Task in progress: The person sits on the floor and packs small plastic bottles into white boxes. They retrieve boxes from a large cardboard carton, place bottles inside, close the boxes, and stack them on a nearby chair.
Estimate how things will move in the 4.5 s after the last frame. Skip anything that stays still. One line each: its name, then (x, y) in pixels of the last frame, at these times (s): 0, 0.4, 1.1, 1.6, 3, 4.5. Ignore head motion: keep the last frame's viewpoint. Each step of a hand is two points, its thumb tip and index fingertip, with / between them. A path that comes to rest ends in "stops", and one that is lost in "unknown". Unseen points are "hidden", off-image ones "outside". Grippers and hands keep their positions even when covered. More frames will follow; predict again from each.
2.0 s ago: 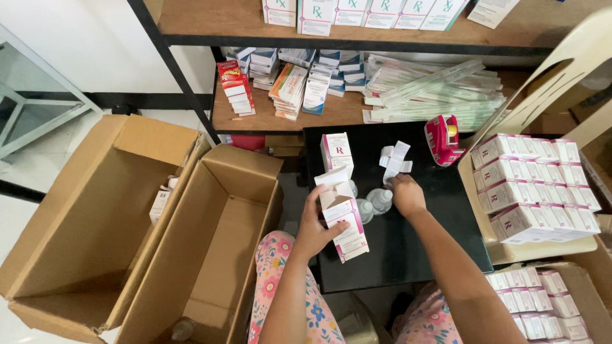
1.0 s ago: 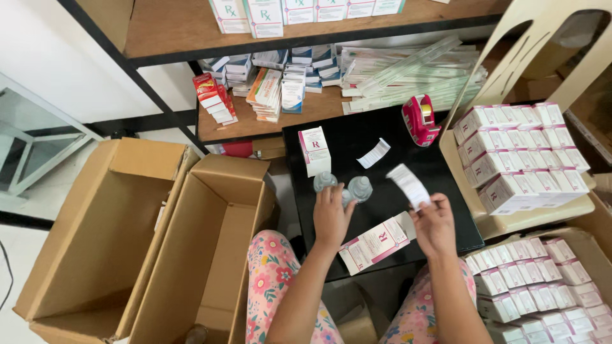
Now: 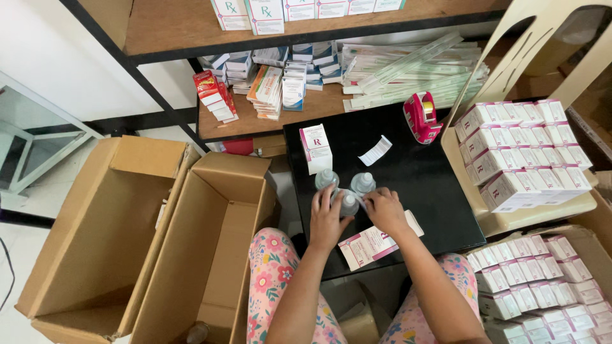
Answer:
white and pink Rx box: (375, 244) (375, 244) (375, 244) (375, 244) (371, 214) (382, 212)
small clear plastic bottle: (348, 203) (348, 205) (347, 205) (372, 199) (439, 202) (425, 202)
folded white paper leaflet: (362, 202) hidden hidden (360, 200) (422, 198) (415, 193)
left hand: (350, 219)/(341, 190) (353, 217)/(337, 194) (340, 217)/(330, 202) (331, 231)/(329, 217) (364, 240)/(348, 197) (369, 223)/(352, 188)
right hand: (367, 202)/(366, 197) (359, 213)/(361, 199) (345, 220)/(361, 199) (363, 210)/(379, 202) (423, 209)/(439, 201) (411, 203)/(400, 199)

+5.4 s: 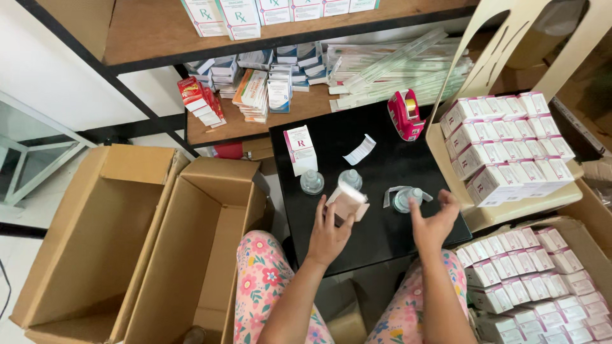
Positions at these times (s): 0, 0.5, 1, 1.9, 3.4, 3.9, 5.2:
small clear plastic bottle: (406, 200) (406, 199) (407, 199) (381, 205) (340, 205) (341, 207) (347, 207)
folded white paper leaflet: (394, 191) (391, 193) (394, 198) (367, 207) hidden hidden hidden
left hand: (347, 224)/(352, 213) (350, 223)/(353, 211) (350, 221)/(354, 208) (349, 223)/(359, 210) (347, 226)/(330, 188) (350, 225)/(337, 193) (357, 221)/(342, 196)
right hand: (409, 203)/(443, 194) (384, 200)/(433, 186) (393, 205)/(428, 189) (367, 227)/(381, 191) (355, 217)/(335, 192) (355, 206)/(342, 195) (370, 199)/(374, 192)

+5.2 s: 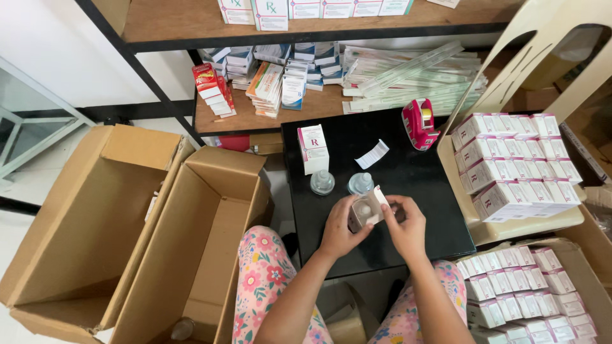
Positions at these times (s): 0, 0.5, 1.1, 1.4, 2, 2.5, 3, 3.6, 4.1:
white and pink Rx box: (367, 209) (360, 209) (432, 220) (527, 295) (478, 297) hidden hidden hidden hidden
small clear plastic bottle: (361, 183) (361, 183) (361, 183) (361, 183) (361, 183) (361, 183) (361, 183) (356, 194) (362, 219)
folded white paper leaflet: (372, 154) (372, 154) (372, 154) (372, 154) (372, 154) (372, 154) (370, 152) (353, 181) (365, 205)
left hand: (370, 224)/(357, 198) (367, 228)/(347, 196) (410, 246)/(396, 206) (422, 250)/(415, 218) (411, 245)/(406, 223) (409, 237)/(405, 216) (362, 217)/(355, 200) (363, 222)/(342, 195) (370, 236)/(352, 207)
right hand: (385, 204)/(389, 198) (360, 221)/(364, 211) (428, 239)/(452, 227) (517, 296)/(555, 304) (463, 299)/(484, 296) (495, 242)/(507, 236) (379, 166)/(376, 147) (364, 210)/(369, 191) (378, 217)/(392, 216)

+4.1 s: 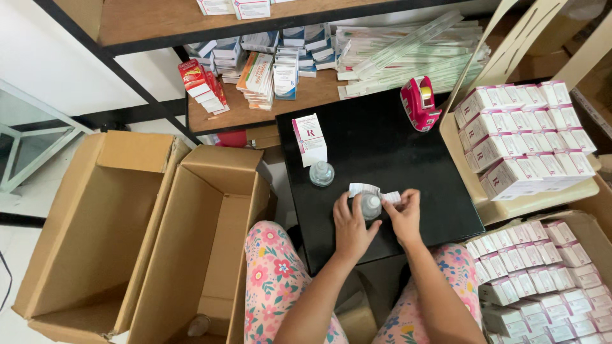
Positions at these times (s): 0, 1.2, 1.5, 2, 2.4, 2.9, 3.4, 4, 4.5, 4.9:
white and pink Rx box: (309, 139) (309, 139) (309, 139) (309, 139) (309, 139) (309, 139) (309, 139) (309, 139) (309, 139) (310, 123)
small clear plastic bottle: (369, 205) (366, 208) (366, 211) (371, 214) (373, 215) (373, 218) (364, 205) (388, 190) (409, 169) (409, 169)
folded white paper leaflet: (372, 191) (362, 192) (361, 195) (364, 198) (364, 199) (367, 205) (359, 193) (379, 184) (388, 172) (388, 172)
left hand: (379, 223)/(358, 195) (372, 227)/(355, 191) (376, 225)/(356, 199) (372, 231)/(363, 201) (378, 233)/(365, 204) (374, 236)/(369, 200) (363, 223)/(349, 193) (376, 230)/(359, 196) (350, 172)/(339, 159) (329, 135)/(302, 93)
right hand: (386, 202)/(400, 200) (381, 216)/(378, 196) (381, 216)/(376, 199) (386, 213)/(380, 198) (386, 210)/(380, 199) (387, 215)/(374, 202) (364, 223)/(378, 199) (382, 200)/(404, 182) (413, 193)/(427, 180) (413, 194)/(428, 181)

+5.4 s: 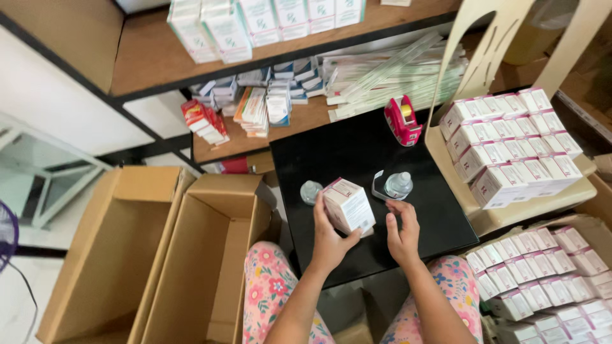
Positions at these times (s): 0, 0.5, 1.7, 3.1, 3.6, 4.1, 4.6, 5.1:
white and pink Rx box: (348, 206) (334, 205) (358, 220) (365, 215) (364, 217) stops
left hand: (361, 228)/(318, 189) (335, 214)/(312, 201) (360, 239)/(337, 211) (362, 240)/(337, 211) (362, 241)/(338, 212) (362, 240)/(358, 222) (368, 242)/(337, 206) (369, 239)/(339, 208)
right hand: (390, 214)/(390, 204) (361, 231)/(368, 216) (377, 223)/(377, 213) (372, 227)/(365, 218) (363, 233)/(362, 216) (373, 246)/(374, 232) (376, 244)/(374, 230) (381, 211)/(374, 197)

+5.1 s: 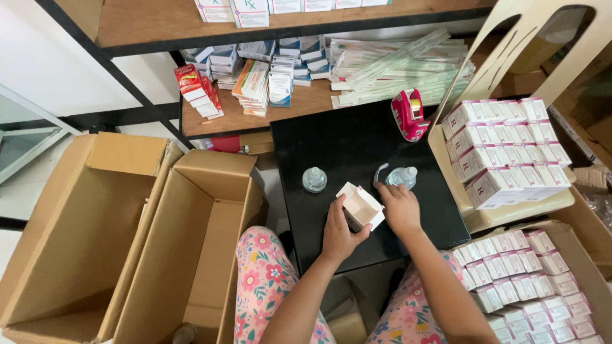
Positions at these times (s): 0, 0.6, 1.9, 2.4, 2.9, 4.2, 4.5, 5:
small clear plastic bottle: (402, 179) (402, 179) (402, 179) (402, 179) (406, 179) (410, 186) (411, 188) (408, 196)
folded white paper leaflet: (379, 177) (397, 154) (383, 178) (386, 177) (392, 174) (396, 178) (391, 184) (387, 194)
right hand: (382, 200)/(377, 186) (405, 152)/(411, 150) (376, 173)/(399, 168) (388, 178)/(397, 148) (390, 184)/(421, 175) (391, 193)/(415, 170) (392, 192)/(415, 180) (395, 206)/(407, 188)

